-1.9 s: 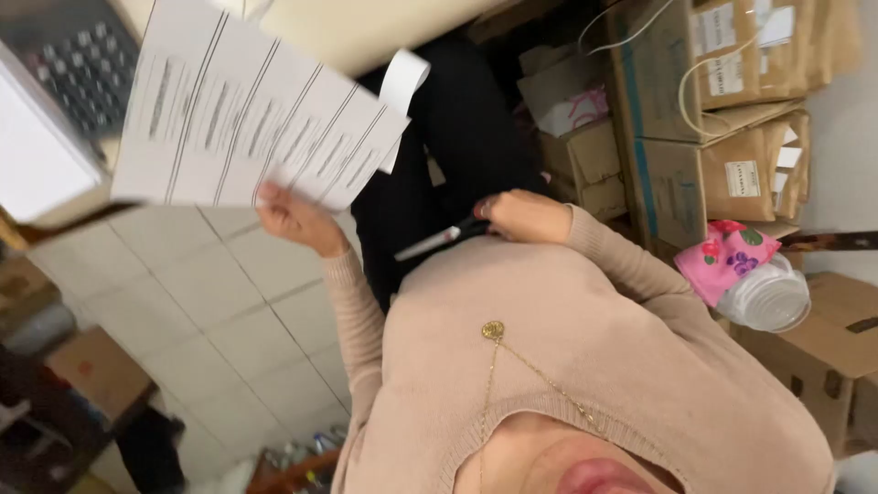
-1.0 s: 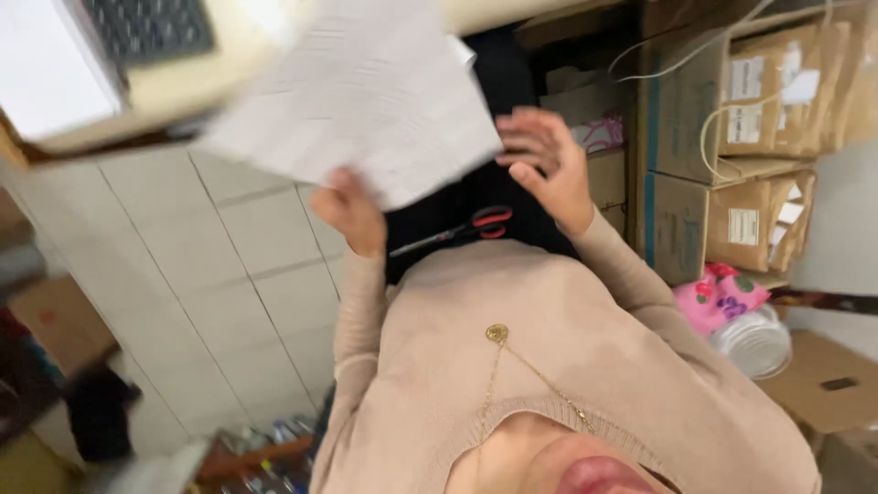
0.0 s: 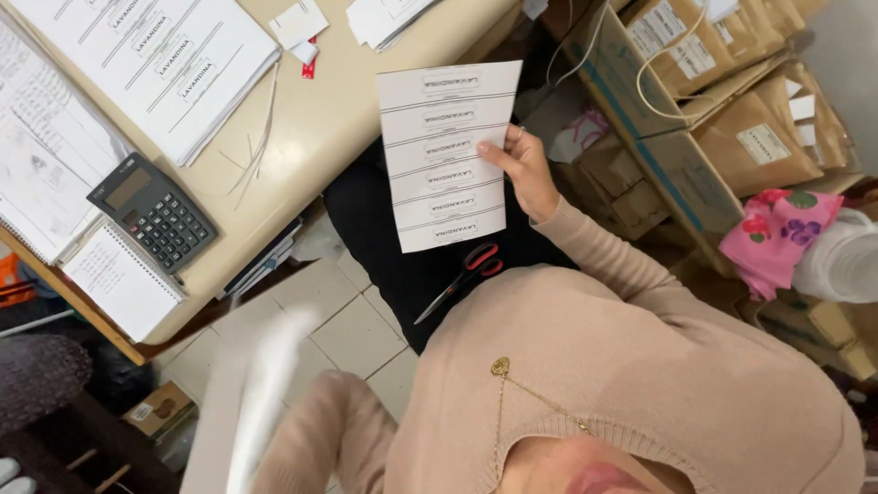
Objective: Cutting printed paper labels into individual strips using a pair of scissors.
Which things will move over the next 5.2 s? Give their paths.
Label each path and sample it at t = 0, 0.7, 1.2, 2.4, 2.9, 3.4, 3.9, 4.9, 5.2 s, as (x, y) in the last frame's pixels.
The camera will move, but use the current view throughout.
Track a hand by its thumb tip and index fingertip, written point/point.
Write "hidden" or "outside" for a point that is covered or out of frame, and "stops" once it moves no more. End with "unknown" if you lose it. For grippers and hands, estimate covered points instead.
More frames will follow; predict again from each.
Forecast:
printed label sheet: (447, 154) (438, 160) (436, 168) (273, 266) (298, 255) (250, 278) (65, 217) (142, 169) (161, 137)
black and red scissors: (460, 280) (460, 280) (460, 280) (463, 284) (460, 281) (451, 272) (333, 53) (312, 151) (333, 145)
left hand: (231, 309)/(238, 291) (301, 307)/(283, 291) (347, 265)/(305, 235) (312, 279)/(306, 264) (327, 275)/(318, 260) (292, 295)/(290, 287) (132, 220)/(134, 193) (188, 164)/(259, 169) (241, 119)/(255, 116)
right hand: (483, 146)/(478, 135) (473, 154)/(468, 144) (472, 161)/(465, 150) (490, 261)/(482, 253) (488, 255)/(476, 253) (482, 259)/(472, 242) (350, 114)/(338, 70) (382, 209)/(361, 165) (389, 206)/(368, 156)

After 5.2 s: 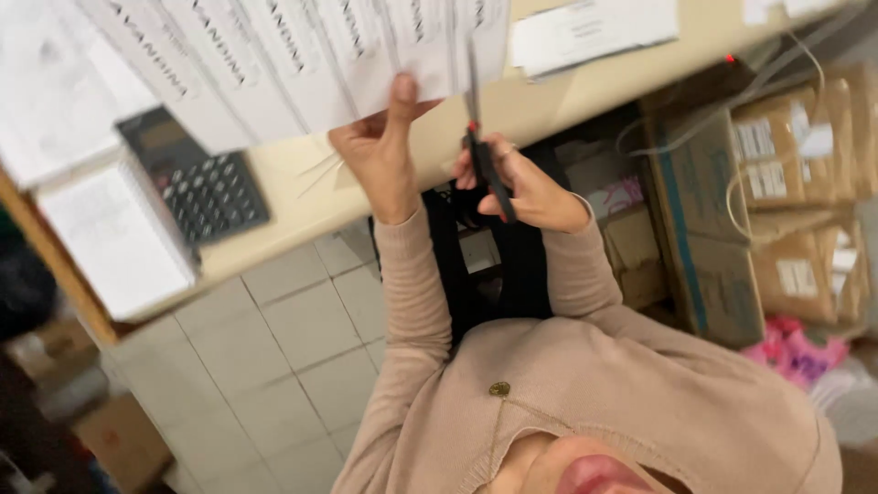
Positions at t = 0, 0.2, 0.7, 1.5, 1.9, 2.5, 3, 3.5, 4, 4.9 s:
printed label sheet: (302, 55) (322, 12) (296, 7) (351, 52) (359, 65) (364, 70) (365, 69) (350, 66) (350, 65) (338, 79)
black and red scissors: (475, 134) (488, 128) (500, 120) (510, 129) (515, 130) stops
left hand: (398, 73)/(397, 73) (432, 88)/(407, 77) (442, 75)/(420, 63) (485, 86)/(470, 73) (488, 92)/(479, 81) (493, 93)/(479, 78) (495, 94)/(482, 78) (495, 93)/(480, 79) (471, 92)/(444, 74) (464, 95)/(440, 81)
right hand: (479, 209)/(465, 152) (486, 205)/(475, 152) (483, 183)/(485, 155) (499, 195)/(493, 152) (504, 194)/(498, 155) (508, 191)/(500, 153) (507, 190)/(501, 155) (509, 187)/(502, 155) (507, 190)/(503, 152) (508, 192)/(501, 160)

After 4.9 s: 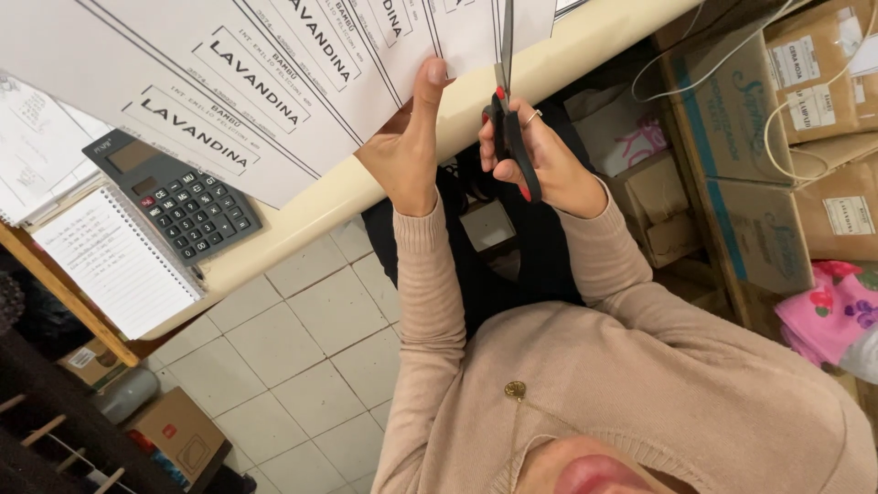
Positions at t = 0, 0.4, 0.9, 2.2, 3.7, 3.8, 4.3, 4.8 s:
printed label sheet: (281, 71) (279, 66) (278, 77) (269, 75) (273, 47) (270, 41) stops
left hand: (431, 68)/(403, 53) (395, 74)/(372, 65) (401, 77)/(382, 65) (388, 59)/(361, 49) (388, 54)/(349, 36) (389, 54)/(349, 37) (389, 52)/(346, 36) (388, 51)/(367, 41)
right hand: (499, 173)/(489, 133) (497, 174)/(490, 132) (498, 175)/(491, 132) (490, 171)/(484, 128) (484, 163)/(484, 122) stops

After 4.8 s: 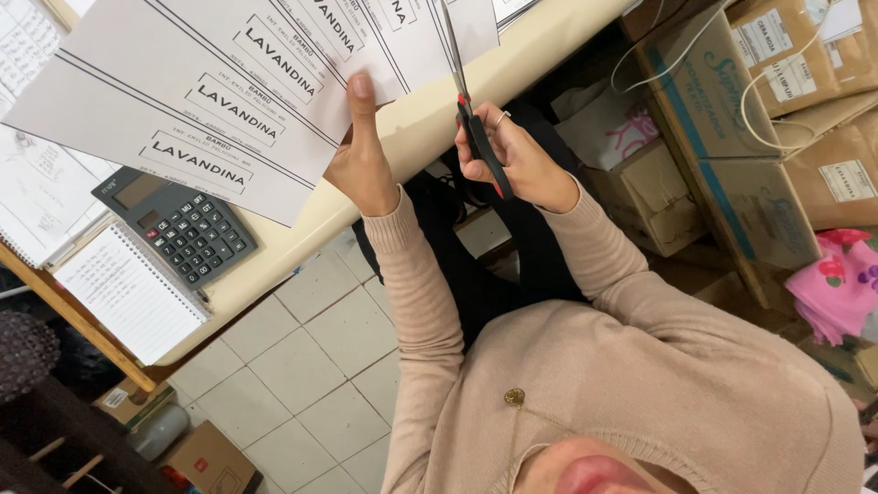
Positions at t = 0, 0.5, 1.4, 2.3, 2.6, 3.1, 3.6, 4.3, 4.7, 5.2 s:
printed label sheet: (255, 80) (255, 82) (275, 92) (287, 107) (281, 105) (282, 102) (282, 67) (315, 69) (324, 73) (321, 75)
black and red scissors: (464, 104) (463, 106) (468, 108) (469, 109) (467, 104) (472, 102) (472, 98) (490, 101) (499, 100) (501, 97)
single printed label strip: hidden hidden hidden hidden hidden hidden (487, 22) (516, 26) (526, 28) (524, 28)
left hand: (357, 80)/(341, 73) (359, 83)/(338, 73) (360, 84)/(333, 76) (369, 85)/(349, 76) (364, 83)/(342, 74) (370, 80)/(355, 71) (370, 73)/(348, 66) (404, 81)/(391, 72) (413, 90)/(398, 75) (412, 90)/(395, 73)
right hand: (463, 173)/(464, 136) (461, 174)/(462, 136) (469, 178)/(462, 141) (467, 174)/(464, 144) (464, 164)/(468, 143) (462, 164)/(471, 149) (467, 160)/(474, 142) (474, 152)/(475, 130) (482, 152)/(479, 131) (478, 148)/(484, 130)

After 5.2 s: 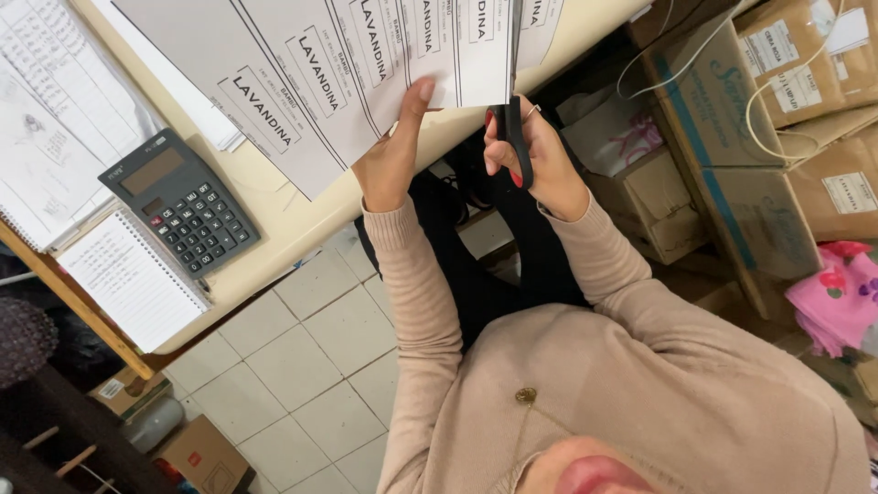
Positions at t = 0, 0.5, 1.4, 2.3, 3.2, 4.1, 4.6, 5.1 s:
printed label sheet: (332, 69) (339, 62) (326, 52) (382, 65) (385, 65) (288, 51) (256, 97) (293, 116)
black and red scissors: (513, 96) (520, 94) (515, 102) (542, 91) (544, 92) (444, 33) (422, 58) (515, 65)
single printed label strip: (539, 27) (545, 10) (550, 9) (582, 23) hidden (411, 67) stops
left hand: (424, 87)/(406, 68) (433, 85)/(422, 77) (428, 88)/(414, 85) (452, 107)/(445, 101) (453, 107)/(444, 98) (371, 84)/(346, 74) (331, 92)/(322, 90) (383, 122)/(368, 110)
right hand: (489, 148)/(494, 130) (490, 145)/(499, 135) (491, 152)/(497, 126) (525, 136)/(504, 98) (514, 129)/(506, 118) (432, 78)/(436, 85) (430, 122)/(424, 113) (439, 117)/(458, 89)

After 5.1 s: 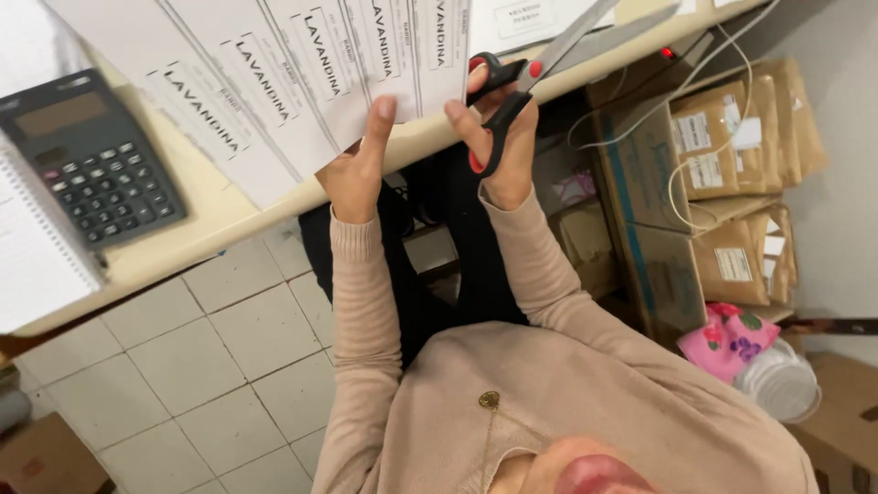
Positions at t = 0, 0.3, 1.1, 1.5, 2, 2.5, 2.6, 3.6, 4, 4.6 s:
printed label sheet: (288, 75) (260, 78) (257, 71) (392, 98) (405, 115) stops
black and red scissors: (531, 74) (501, 96) (508, 153) (535, 200) (533, 185) (538, 175) stops
left hand: (384, 103)/(366, 88) (408, 122)/(389, 105) (417, 97)/(391, 82) (520, 117)/(505, 107) (523, 122)/(512, 109) (528, 121)/(519, 109) stops
right hand: (447, 109)/(471, 86) (428, 130)/(453, 112) (483, 200)/(488, 177) (528, 248)/(503, 220) (519, 231)/(504, 208) (520, 223)/(507, 199) (521, 222)/(508, 198) (515, 215)/(512, 201) (507, 216)/(514, 209) (505, 217)/(516, 217)

